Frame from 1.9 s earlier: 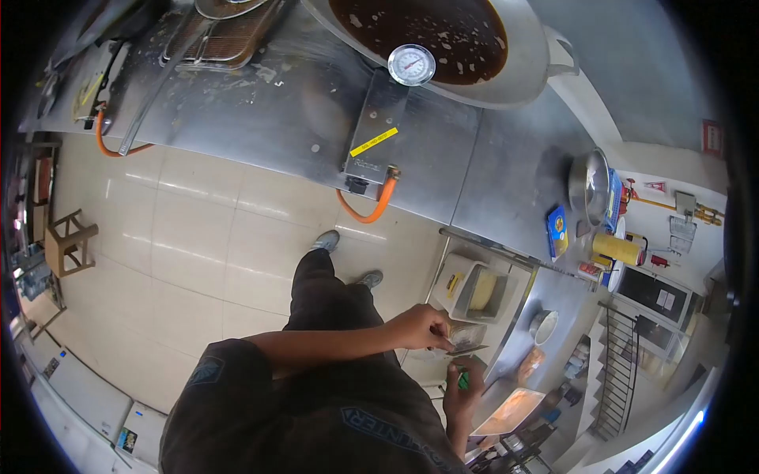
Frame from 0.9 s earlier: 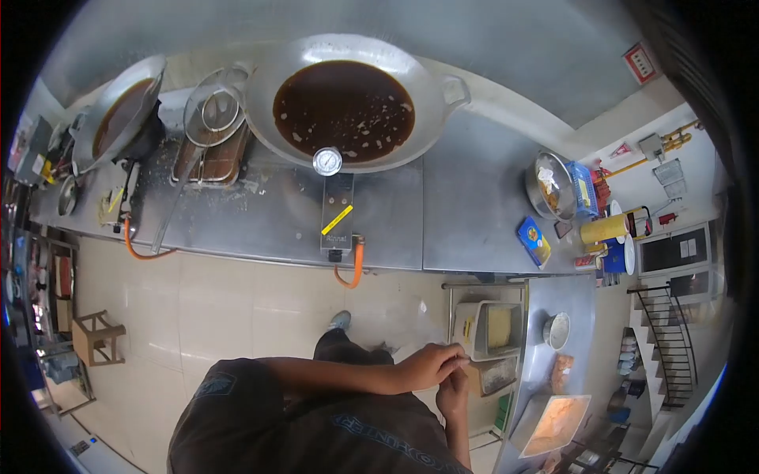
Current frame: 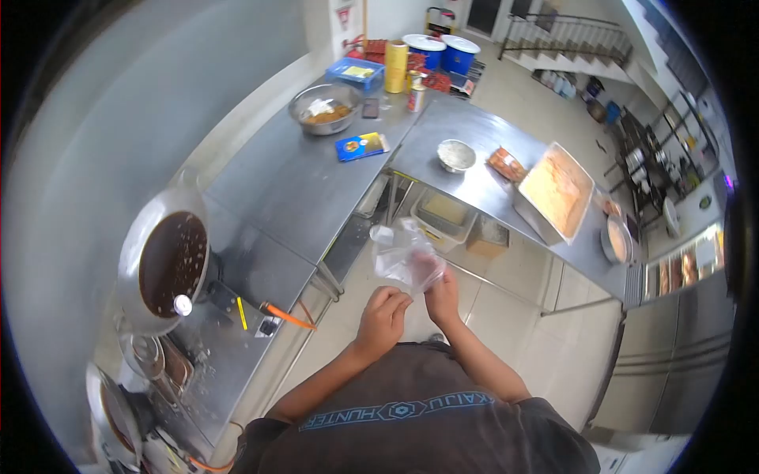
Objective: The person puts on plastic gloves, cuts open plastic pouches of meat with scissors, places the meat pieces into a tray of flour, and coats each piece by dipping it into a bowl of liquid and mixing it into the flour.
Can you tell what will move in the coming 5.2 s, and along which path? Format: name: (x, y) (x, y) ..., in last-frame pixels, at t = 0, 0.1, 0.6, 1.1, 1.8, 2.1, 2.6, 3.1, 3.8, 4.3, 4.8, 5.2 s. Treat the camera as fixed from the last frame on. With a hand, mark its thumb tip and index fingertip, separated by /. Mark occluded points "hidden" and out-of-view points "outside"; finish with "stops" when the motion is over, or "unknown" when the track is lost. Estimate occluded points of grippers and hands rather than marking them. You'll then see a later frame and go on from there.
left hand: (407, 302)/(407, 300) (421, 302)/(421, 299) (555, 346)/(558, 343) (607, 353)/(609, 349) (621, 297)/(622, 294) (615, 257)/(615, 256) (612, 243)/(613, 242) (624, 218)/(624, 216) (625, 203)/(624, 199) (604, 180)/(601, 184) (628, 204)/(629, 199) (631, 212)/(632, 211)
right hand: (424, 273)/(419, 254) (425, 285)/(419, 264) (539, 328)/(540, 304) (628, 339)/(628, 319) (637, 278)/(621, 259) (629, 247)/(616, 230) (626, 230)/(610, 217) (628, 203)/(610, 192) (620, 190)/(605, 183) (627, 192)/(613, 184) (631, 192)/(618, 180) (637, 192)/(625, 177)

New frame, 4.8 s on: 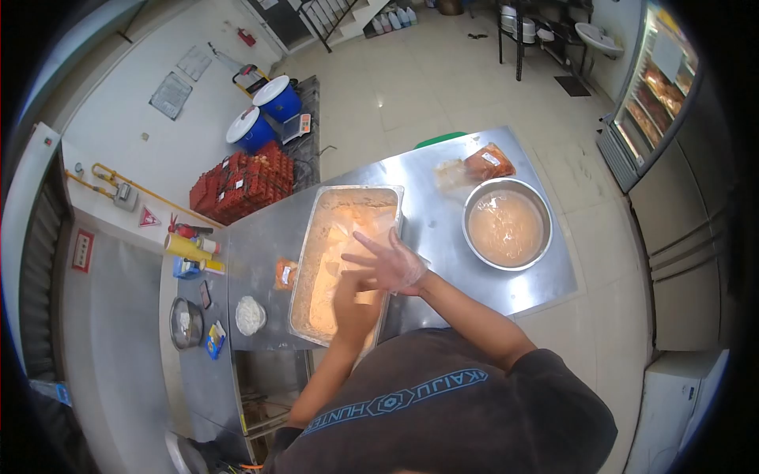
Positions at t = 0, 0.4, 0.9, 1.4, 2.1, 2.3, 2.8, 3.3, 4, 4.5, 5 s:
clear labelled plastic meat pouch: (477, 168) (477, 168) (477, 168) (477, 168) (480, 166) (461, 188) (436, 242) (440, 244) (437, 241) stops
left hand: (381, 285)/(372, 279) (401, 287)/(404, 282) (426, 293)/(424, 290) (427, 291)/(412, 297) (363, 342)/(362, 347) (353, 344)/(353, 348) (340, 331)/(338, 329) (341, 334)/(340, 327) (354, 337)/(354, 333) (329, 342)/(329, 338) (301, 349)/(302, 344)
right hand: (396, 226)/(353, 237) (406, 214)/(366, 209) (389, 209)/(363, 204) (430, 191)/(393, 184) (450, 172)/(450, 176) (450, 208)/(447, 205) (463, 282)/(470, 274) (447, 259)/(452, 251) (439, 243)/(447, 246) (447, 261)/(451, 263) (464, 275)/(466, 275)

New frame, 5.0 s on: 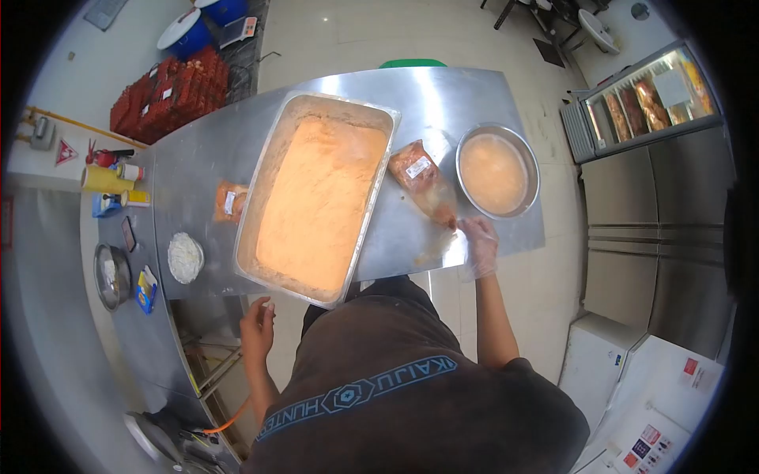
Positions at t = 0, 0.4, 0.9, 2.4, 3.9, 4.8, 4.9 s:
clear labelled plastic meat pouch: (421, 179) (423, 180) (427, 182) (420, 181) (425, 197) (415, 182) (415, 185)
left hand: (271, 307)/(269, 299) (268, 315)/(267, 309) (264, 317)/(262, 311) (269, 294)/(258, 285) stops
right hand: (464, 221)/(465, 221) (447, 206)/(454, 203) (442, 220)/(447, 224) (442, 219)/(445, 214) (423, 181)/(424, 182) (416, 175)/(424, 179) (416, 176)/(424, 182)

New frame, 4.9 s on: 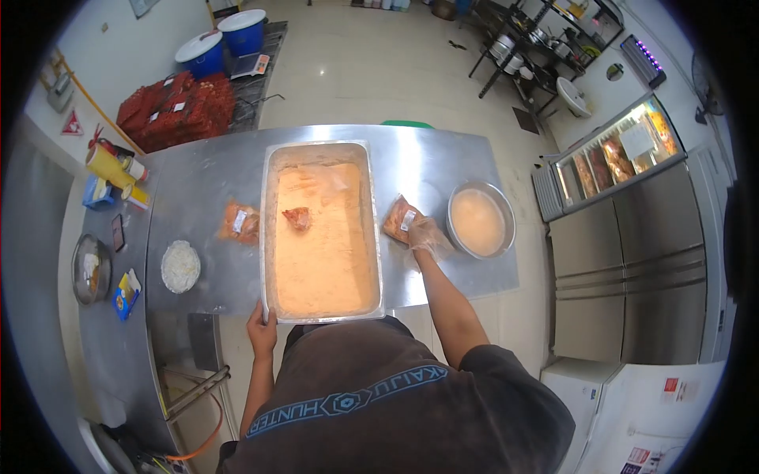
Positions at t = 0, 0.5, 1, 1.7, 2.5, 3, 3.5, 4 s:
raw meat piece: hidden hidden (444, 189) (324, 236) stops
right hand: (417, 217)/(421, 224) (413, 209)/(424, 206) (440, 180)/(437, 182) (457, 220)/(458, 221) (450, 216)/(451, 216) (433, 267)/(433, 270) (446, 262)/(446, 258) (414, 232)/(424, 227)

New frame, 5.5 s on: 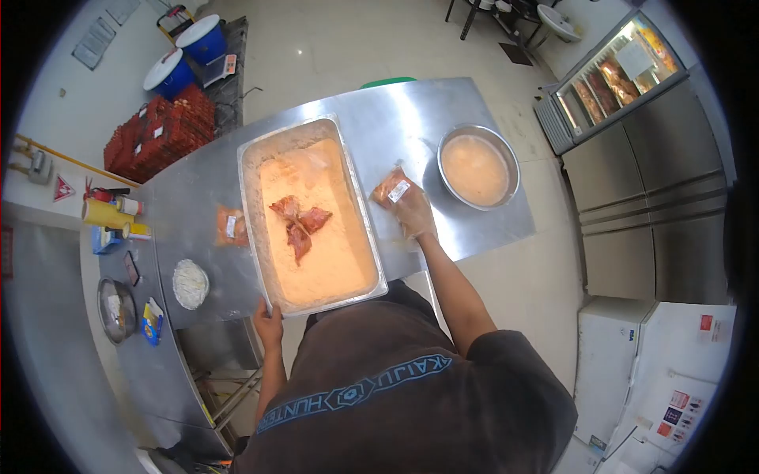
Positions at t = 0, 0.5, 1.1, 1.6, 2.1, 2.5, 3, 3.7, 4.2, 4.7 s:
clear labelled plastic meat pouch: (402, 198) (385, 183) (392, 206) (395, 214) (386, 215) (386, 215) (407, 211) (400, 199) (409, 209) (399, 215)
raw meat piece: hidden hidden hidden hidden (402, 224) (324, 236) stops
left hand: (274, 304)/(263, 295) (276, 303)/(263, 295) (277, 305)/(266, 300) (277, 306)/(267, 300) (276, 303)/(265, 294) (276, 303)/(269, 292) (274, 301)/(261, 291) (283, 306)/(265, 304) (321, 248)/(304, 239) (368, 227)/(364, 215)
right hand: (400, 199)/(404, 186) (390, 182)/(385, 185) (379, 212)/(378, 207) (387, 223)/(386, 222) (381, 241)/(383, 220) (377, 242)/(378, 233) (424, 214)/(416, 213) (386, 212)/(389, 209) (397, 214)/(397, 198) (388, 223)/(389, 215)

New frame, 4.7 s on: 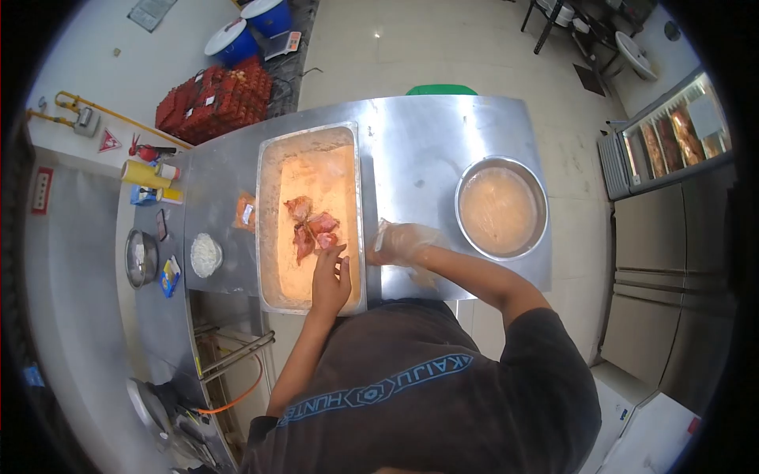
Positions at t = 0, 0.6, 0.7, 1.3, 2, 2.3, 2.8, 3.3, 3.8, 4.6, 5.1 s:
clear labelled plastic meat pouch: (397, 244) (402, 246) (397, 244) (409, 247) (439, 221) (429, 199) (408, 167) stops
clump of raw meat pieces: hidden hidden hidden (406, 233) (463, 235) (484, 235) (455, 258) (325, 239) stops
left hand: (346, 259)/(345, 246) (361, 261)/(361, 249) (363, 263)/(363, 250) (367, 247)/(361, 232) (389, 194)/(389, 194) (381, 160)/(379, 162) (353, 136)/(340, 116) (230, 276)/(229, 269) (251, 293)/(256, 291) (282, 315)/(285, 310) (245, 242)/(242, 235)
right hand: (383, 250)/(389, 241) (391, 255)/(383, 254) (383, 255)/(380, 254) (381, 248)/(377, 243) (446, 226)/(438, 213) (488, 222)/(480, 211) (458, 249)/(453, 245) (293, 237)/(306, 224) (323, 275)/(335, 261) (332, 267)/(327, 251) (322, 295)/(327, 282)

